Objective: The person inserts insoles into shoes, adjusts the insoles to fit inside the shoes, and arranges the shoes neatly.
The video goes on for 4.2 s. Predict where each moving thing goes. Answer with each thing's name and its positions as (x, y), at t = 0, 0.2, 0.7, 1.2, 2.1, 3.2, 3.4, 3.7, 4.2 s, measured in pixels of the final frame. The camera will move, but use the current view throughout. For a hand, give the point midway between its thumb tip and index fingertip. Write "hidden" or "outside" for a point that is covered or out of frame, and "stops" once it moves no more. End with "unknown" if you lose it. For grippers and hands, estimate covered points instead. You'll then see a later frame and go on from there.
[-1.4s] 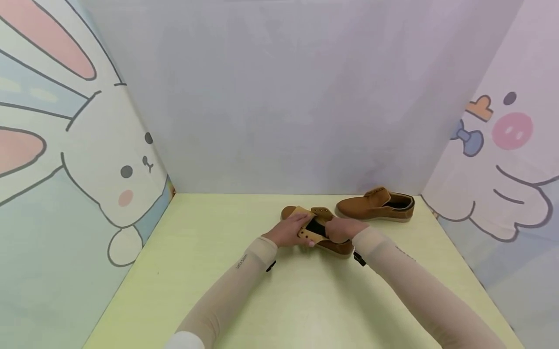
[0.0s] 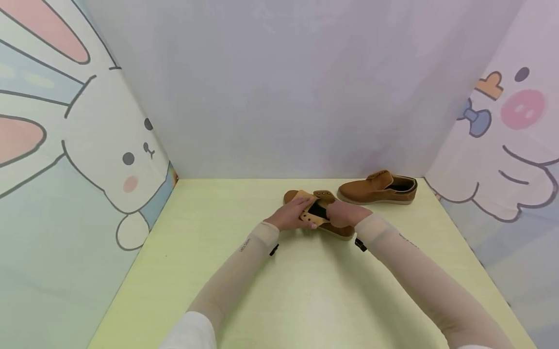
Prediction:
left hand: (316, 213) (315, 213) (306, 202) (316, 207) (326, 206) (326, 214) (318, 212) (297, 207) (271, 213)

